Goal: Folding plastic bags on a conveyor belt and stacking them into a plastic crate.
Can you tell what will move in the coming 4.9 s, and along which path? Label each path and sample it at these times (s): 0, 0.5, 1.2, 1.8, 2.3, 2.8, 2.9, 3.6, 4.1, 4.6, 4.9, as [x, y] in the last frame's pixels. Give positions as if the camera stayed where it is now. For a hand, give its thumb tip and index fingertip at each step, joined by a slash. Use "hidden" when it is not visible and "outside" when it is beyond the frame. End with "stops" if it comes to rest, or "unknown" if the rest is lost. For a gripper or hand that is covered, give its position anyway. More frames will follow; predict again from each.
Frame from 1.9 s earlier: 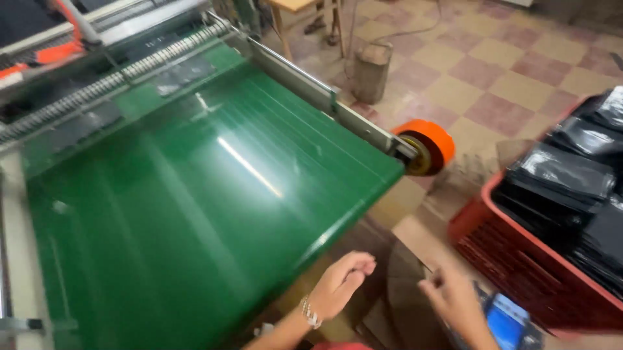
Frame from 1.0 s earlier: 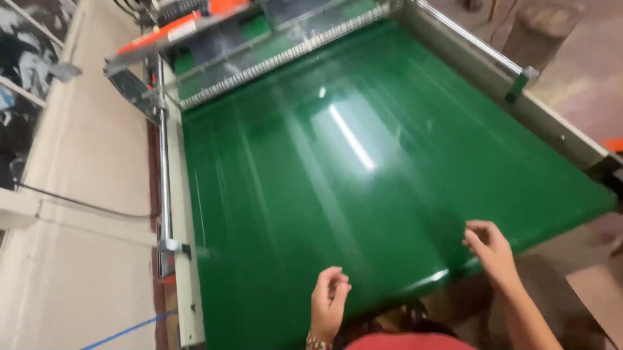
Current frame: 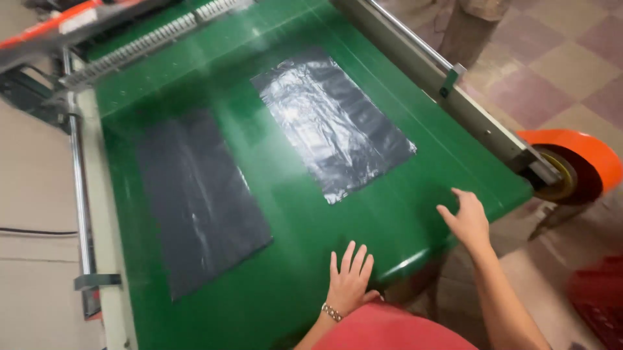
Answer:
black plastic bag: [333, 124] [370, 175] [361, 192] [354, 180] [355, 174] [355, 187] [352, 189] [367, 188] [358, 191] [380, 199] [384, 198]
left hand: [377, 296]/[371, 257] [398, 287]/[392, 260] [365, 289]/[356, 286] [299, 160]/[292, 166] [348, 170]/[340, 163] [288, 171]/[320, 168] [283, 185]/[311, 176] [362, 194]/[349, 175] [336, 229]/[332, 220] [344, 187]/[354, 200] [356, 193]/[348, 197]
right hand: [440, 208]/[454, 191] [451, 221]/[480, 212] [481, 240]/[455, 212] [368, 137]/[373, 127] [361, 138]/[367, 124] [382, 152]/[378, 149] [395, 179]/[389, 174] [342, 193]/[339, 172] [361, 202]/[359, 173] [400, 222]/[393, 222] [405, 207]/[405, 205]

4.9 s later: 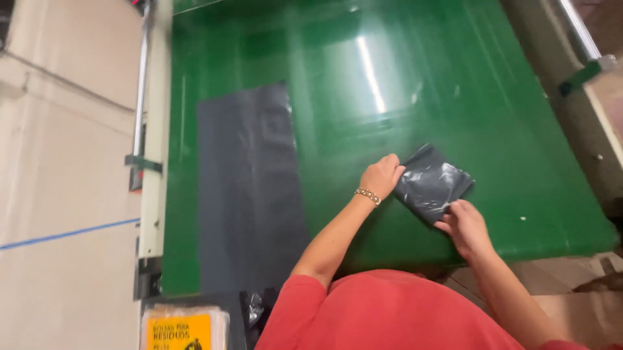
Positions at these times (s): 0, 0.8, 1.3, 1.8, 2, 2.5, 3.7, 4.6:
black plastic bag: [251, 190] [256, 175] [263, 152] [276, 146] [278, 145] [266, 160] [269, 161] [284, 174]
left hand: [404, 169]/[394, 169] [232, 288]/[226, 262] [191, 174]/[190, 168] [205, 112]/[201, 113] [210, 112]/[192, 103] [171, 134]/[208, 137] [222, 190]/[217, 191] [226, 148]/[250, 174]
right hand: [451, 202]/[451, 200] [279, 287]/[274, 258] [267, 150]/[268, 143] [272, 93]/[274, 85] [275, 97]/[282, 82] [268, 137]/[262, 131] [241, 199]/[224, 172] [279, 200]/[275, 206]

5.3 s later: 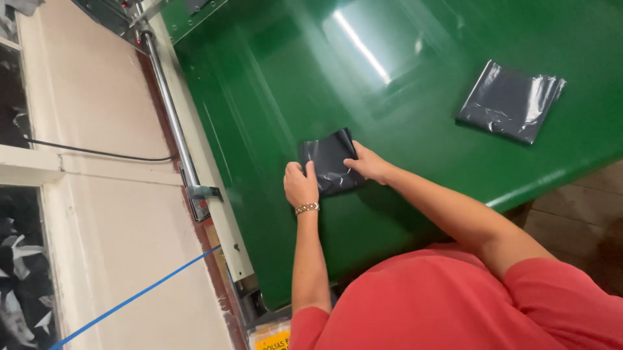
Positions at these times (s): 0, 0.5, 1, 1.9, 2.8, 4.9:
black plastic bag: [329, 163] [354, 154] [511, 100] [513, 96] outside outside
left hand: [312, 163]/[300, 169] [335, 155]/[329, 151] [488, 81]/[474, 80] [497, 96]/[475, 73] outside unknown
right hand: [343, 162]/[345, 147] [365, 159]/[376, 121] [535, 99]/[578, 60] [496, 130]/[509, 97] outside outside

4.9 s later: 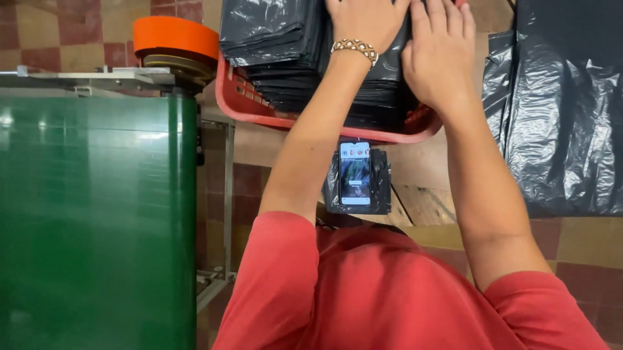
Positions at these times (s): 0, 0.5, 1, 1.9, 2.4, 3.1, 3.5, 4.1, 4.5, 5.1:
black plastic bag: hidden hidden hidden outside outside outside outside [30, 248] [28, 244] [33, 245]
right hand: [411, 39]/outside [420, 57]/[425, 25] [362, 207]/[374, 181] unknown

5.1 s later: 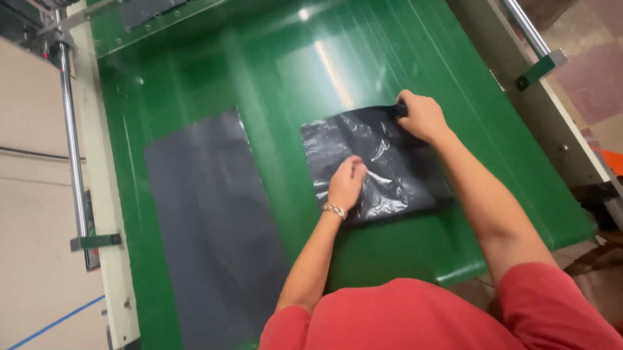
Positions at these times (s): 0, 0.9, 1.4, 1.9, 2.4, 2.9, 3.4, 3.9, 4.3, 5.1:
black plastic bag: [378, 165] [384, 200] [380, 195] [411, 209] [407, 208] [403, 204] stops
black plastic bag: [214, 228] [214, 228] [214, 228] [214, 228] [214, 228] [214, 228] [220, 250] [209, 232] [211, 249] [249, 209]
left hand: [360, 166]/[359, 162] [379, 197]/[367, 171] [355, 228]/[347, 224] [366, 182]/[374, 209] [380, 201]/[365, 194] [290, 338]/[267, 307] [288, 318]/[270, 303] [233, 328]/[217, 316] outside [174, 196]/[169, 193]
right hand: [399, 121]/[400, 106] [366, 195]/[369, 169] [379, 218]/[377, 185] [406, 247]/[400, 247] [433, 230]/[430, 222] [311, 322]/[291, 294] [282, 285]/[272, 261] [253, 308]/[250, 308] [270, 332]/[265, 318] [267, 165]/[273, 161]

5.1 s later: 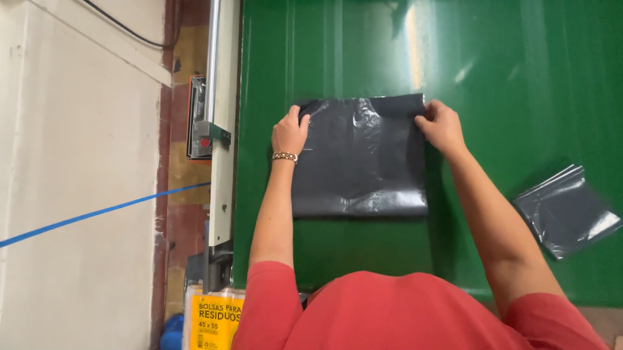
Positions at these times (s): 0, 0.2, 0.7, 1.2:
black plastic bag: [360, 157] [360, 156] [356, 155] [350, 183]
left hand: [307, 116]/[300, 111] [307, 115]/[300, 111] [322, 137]/[332, 141] [287, 166]/[284, 159]
right hand: [416, 118]/[423, 116] [413, 112]/[425, 102] [395, 115]/[399, 102] [405, 213]/[400, 215]

